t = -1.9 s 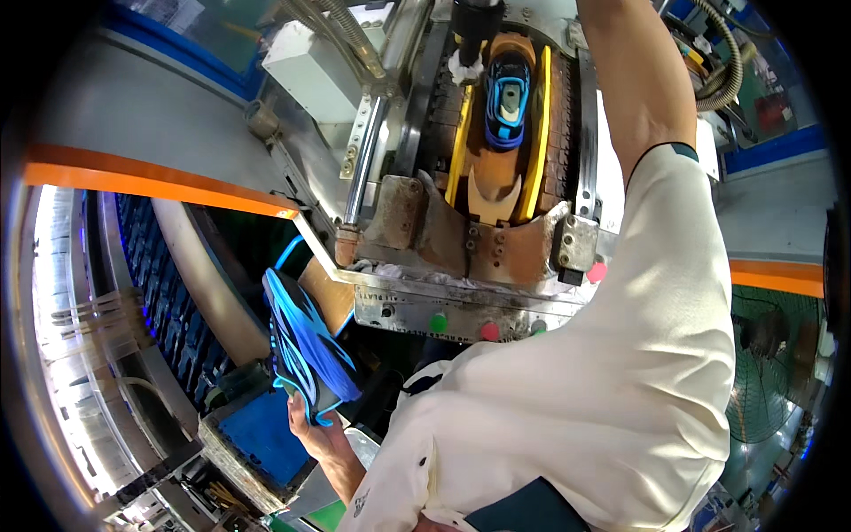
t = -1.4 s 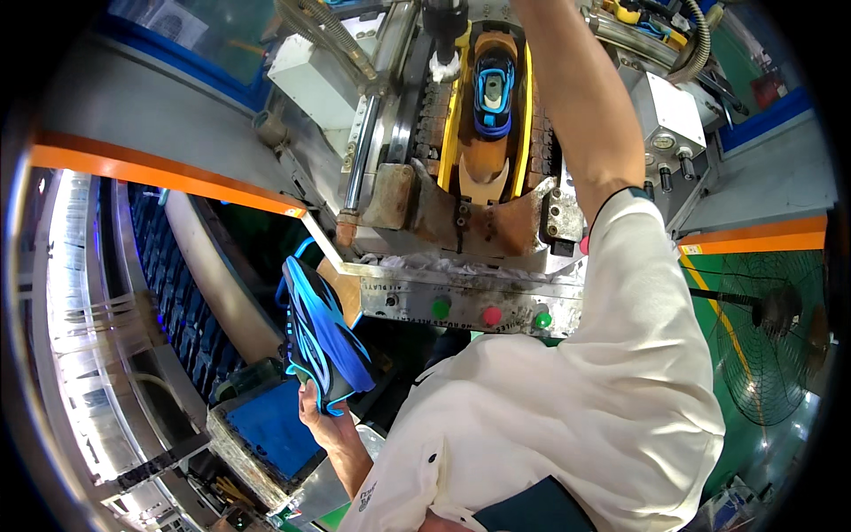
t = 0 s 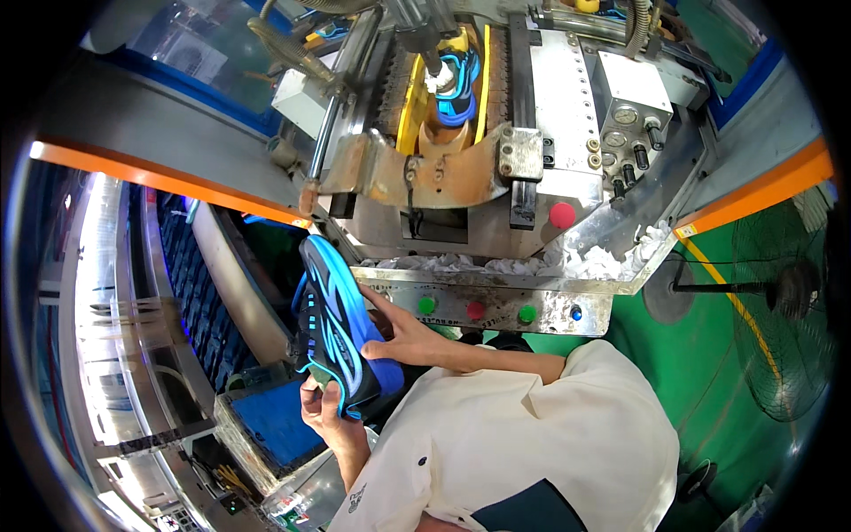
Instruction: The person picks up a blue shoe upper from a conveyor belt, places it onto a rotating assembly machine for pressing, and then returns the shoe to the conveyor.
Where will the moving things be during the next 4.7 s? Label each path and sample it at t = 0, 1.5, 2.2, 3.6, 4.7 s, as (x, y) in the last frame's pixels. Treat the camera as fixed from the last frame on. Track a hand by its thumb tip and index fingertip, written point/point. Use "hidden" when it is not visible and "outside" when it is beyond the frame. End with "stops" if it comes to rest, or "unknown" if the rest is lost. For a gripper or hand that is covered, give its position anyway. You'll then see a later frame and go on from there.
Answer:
blue and black sneaker: (342, 329) (368, 505) outside stops
left hand: (332, 387)/(320, 374) (372, 502)/(378, 503) (338, 510)/(337, 512) (277, 443)/(283, 372) (311, 443)/(327, 431)
right hand: (362, 352)/(355, 286) (203, 395)/(199, 384) (220, 369)/(222, 360) (273, 370)/(253, 328) (333, 449)/(344, 446)

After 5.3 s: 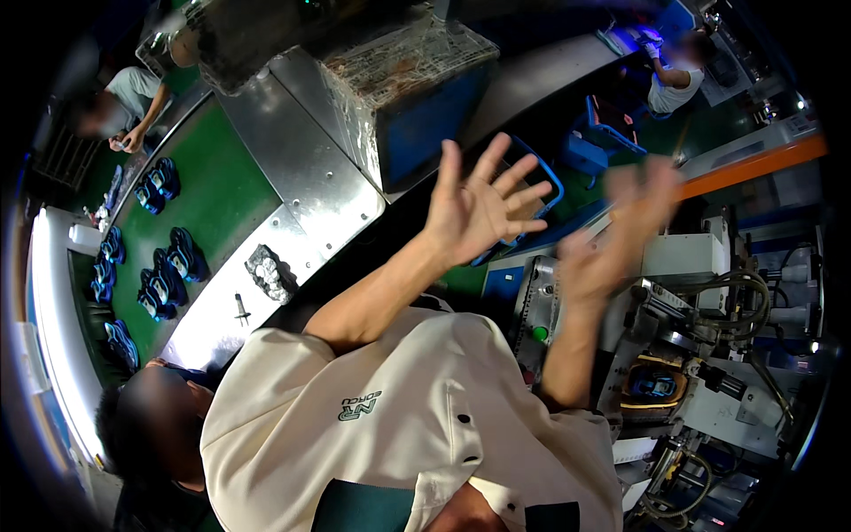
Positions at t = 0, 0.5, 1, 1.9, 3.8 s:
left hand: (467, 150)/(536, 149) (509, 153)/(608, 171) (548, 238)/(580, 181) (423, 120)/(438, 50) unknown
right hand: (592, 219)/(636, 173) (630, 209)/(584, 145) (601, 241)/(572, 170) (504, 31)/(525, 2) unknown

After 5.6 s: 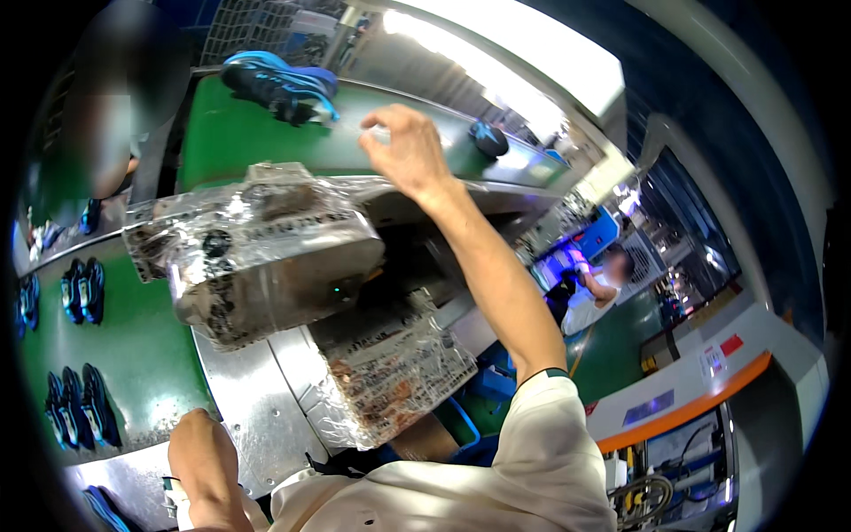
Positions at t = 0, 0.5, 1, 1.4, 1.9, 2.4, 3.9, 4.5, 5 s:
blue and black sneaker: (282, 88) (263, 81) (308, 96) (446, 205) (431, 363) (425, 352) (556, 475) outside outside
right hand: (365, 138)/(369, 127) (249, 84)/(277, 25) (293, 99)/(311, 63) (436, 142)/(433, 138) (396, 320)/(398, 316) (442, 333)/(447, 316) (511, 496)/(558, 472) outside outside

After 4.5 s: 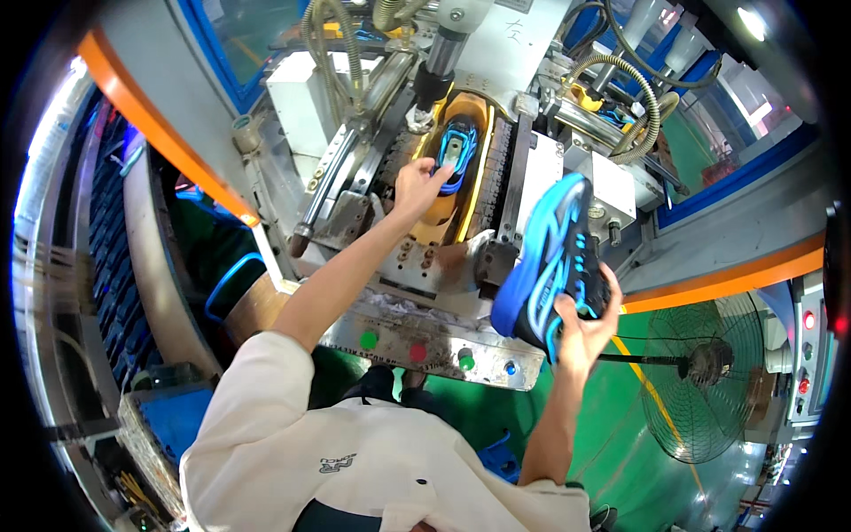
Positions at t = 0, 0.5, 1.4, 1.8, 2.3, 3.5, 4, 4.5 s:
blue and black sneaker: (456, 153) (436, 163) (264, 337) (281, 332) (289, 336) outside outside hidden
blue and black sneaker: (552, 269) (550, 170) (458, 152) stops
left hand: (449, 168)/(436, 168) (426, 180)/(427, 177) (241, 395)/(239, 385) (253, 392)/(250, 379) (260, 391)/(258, 381) outside outside (275, 506)/(273, 503)
right hand: (563, 297)/(603, 268) (553, 161)/(578, 148) (354, 306)/(351, 286) (375, 244)/(383, 224) outside unknown

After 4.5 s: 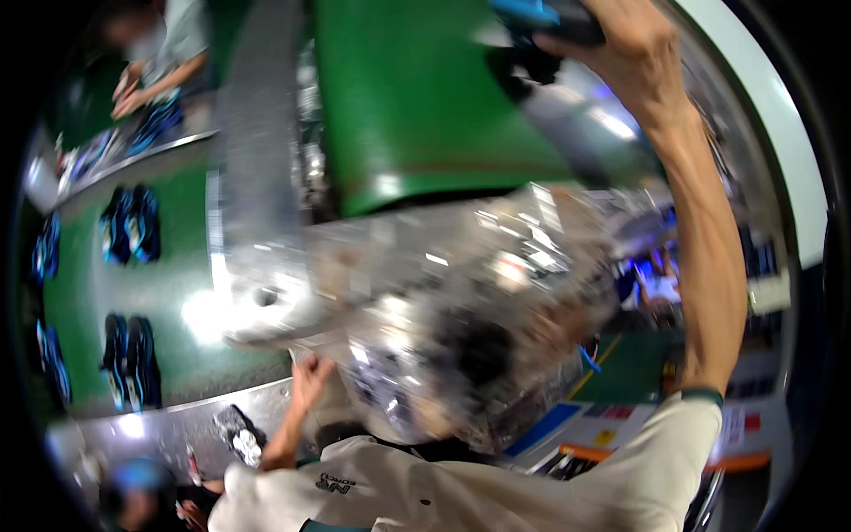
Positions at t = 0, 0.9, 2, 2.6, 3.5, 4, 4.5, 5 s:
blue and black sneaker: outside outside outside (550, 493) (544, 509) (514, 509) (366, 432) (221, 262)
blue and black sneaker: (543, 27) (567, 513) outside outside outside stops
left hand: (330, 364)/(331, 359) (575, 519)/(575, 508) outside (549, 495)/(545, 484) (544, 511)/(540, 501) (502, 517)/(501, 511) (348, 443)/(338, 442) (207, 270)/(199, 278)
right hand: (573, 24)/outside outside outside outside outside outside outside (596, 364)/(595, 360)

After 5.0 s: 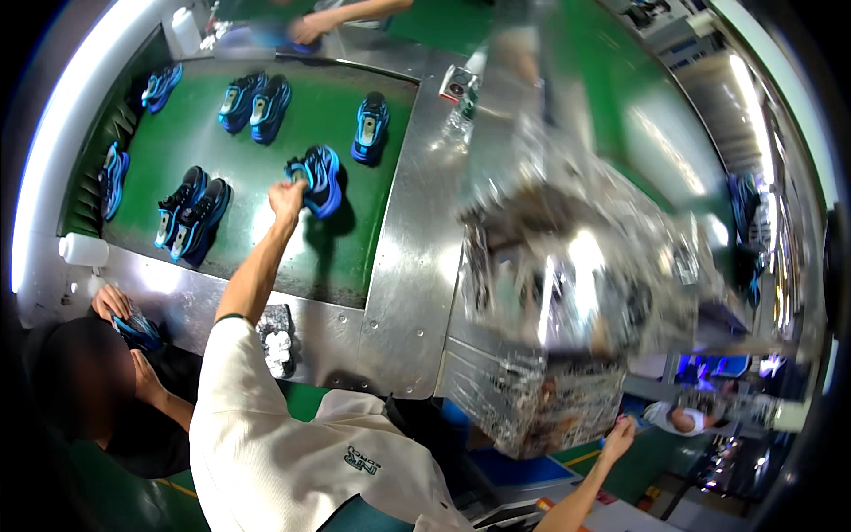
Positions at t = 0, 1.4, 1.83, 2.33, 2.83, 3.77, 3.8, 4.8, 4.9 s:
blue and black sneaker: (753, 276) (753, 276) (753, 276) (753, 276) (753, 276) (724, 238) (716, 262) (581, 363) (578, 368)
left hand: (302, 183)/(290, 188) outside outside (587, 524)/(603, 507) (700, 381)/(725, 314) (818, 225)/(795, 175) (811, 252)/(789, 207) (565, 414)/(587, 371) (562, 417)/(586, 376)
right hand: (622, 419)/(622, 416) (600, 378)/(591, 376) (587, 370)/(592, 365) (614, 426)/(629, 415) (600, 397)/(609, 389) (601, 405)/(622, 390) (602, 409)/(630, 393) (560, 421)/(604, 392) (568, 444)/(615, 406)

